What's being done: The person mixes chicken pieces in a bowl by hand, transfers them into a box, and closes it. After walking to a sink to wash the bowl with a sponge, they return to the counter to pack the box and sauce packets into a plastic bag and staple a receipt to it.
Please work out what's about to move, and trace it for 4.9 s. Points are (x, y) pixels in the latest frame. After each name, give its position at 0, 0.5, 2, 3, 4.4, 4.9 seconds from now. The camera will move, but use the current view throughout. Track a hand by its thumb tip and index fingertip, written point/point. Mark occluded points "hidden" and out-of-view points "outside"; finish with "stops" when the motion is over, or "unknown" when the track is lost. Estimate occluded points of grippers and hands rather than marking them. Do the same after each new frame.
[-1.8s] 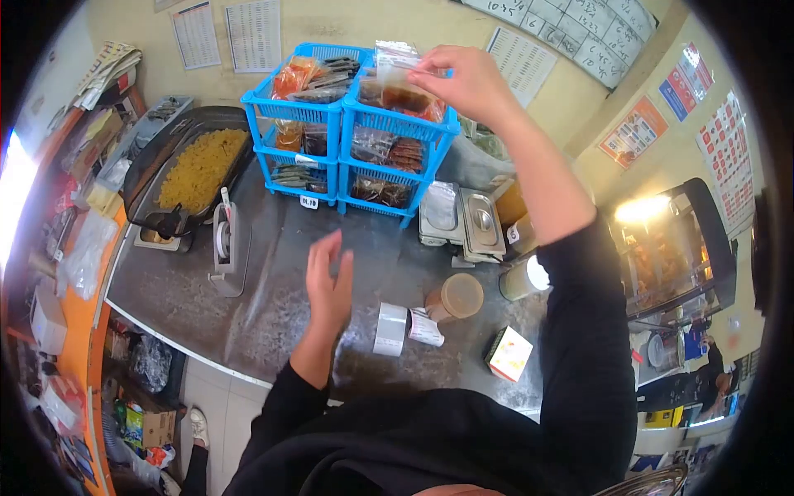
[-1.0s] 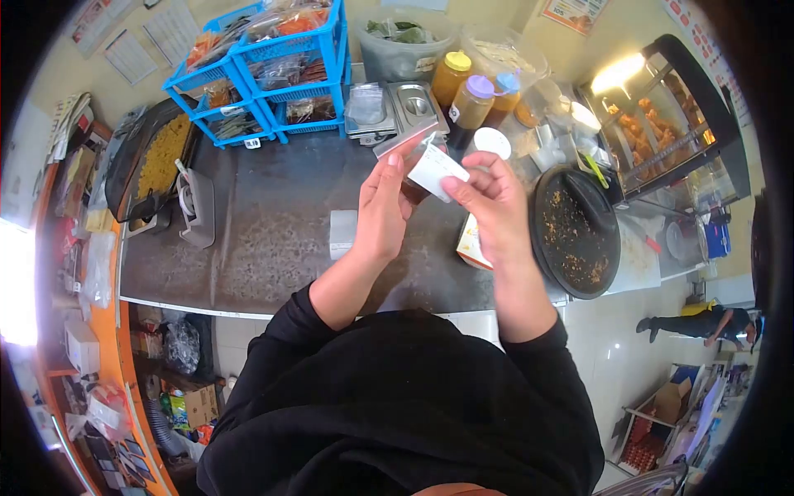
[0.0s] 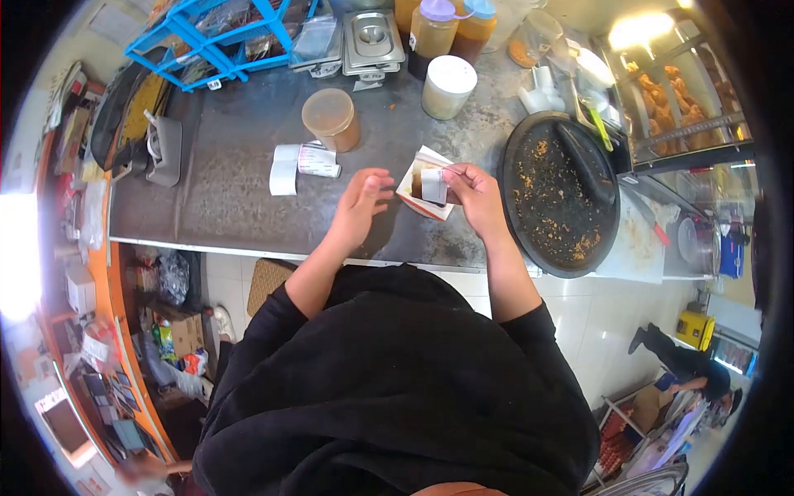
clear plastic carrier bag: hidden hidden (99, 209) (200, 191) (278, 219) (248, 203)
left hand: (377, 180)/(386, 175) (262, 210)/(280, 205) (88, 220)/(88, 220) (78, 251)/(88, 235) (191, 215)/(178, 193) (201, 209)/(206, 207)
right hand: (448, 174)/(444, 173) (416, 156)/(418, 149) (172, 199)/(173, 198) (161, 154)/(169, 147) (328, 237)/(332, 228) (410, 214)/(417, 153)

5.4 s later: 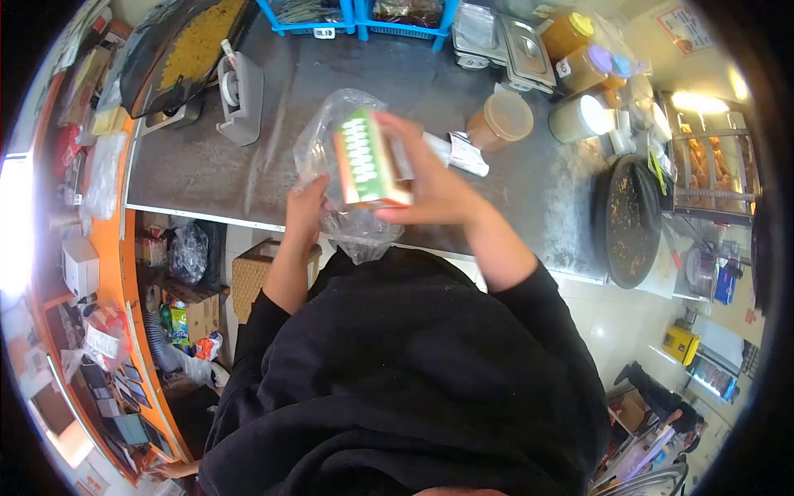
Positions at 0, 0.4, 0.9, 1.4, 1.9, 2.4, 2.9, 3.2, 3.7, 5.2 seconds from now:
clear zip sauce packet with white label: (397, 157) (339, 175) (339, 148) (351, 66) stops
small printed takeaway box: (372, 160) (340, 175) (346, 152) (358, 72) stops
clear plastic carrier bag: (341, 180) (326, 165) (312, 122) (316, 22) (329, 58) stops
printed receipt with pink edge: (468, 154) (468, 154) (468, 154) (468, 154) (459, 153) (382, 152) (353, 164) (361, 177) stops
curled white paper slip: (437, 148) (437, 148) (437, 148) (437, 148) (428, 117) (492, 85) stops
left hand: (325, 175)/(331, 173) (266, 175)/(265, 176) (208, 92)/(217, 88) outside/(228, 7) (372, 142)/(376, 138) (369, 133)/(376, 132) (344, 146)/(337, 133) (356, 186)/(349, 147) (360, 207)/(346, 149) (345, 167)/(310, 117)
right hand: (381, 213)/(381, 119) (351, 191)/(314, 153) (410, 101)/(388, 83) outside (474, 163)/(475, 170) (403, 177)/(401, 158) (377, 204)/(378, 216) (385, 208)/(400, 211) (361, 197)/(383, 168) (349, 146)/(346, 129)

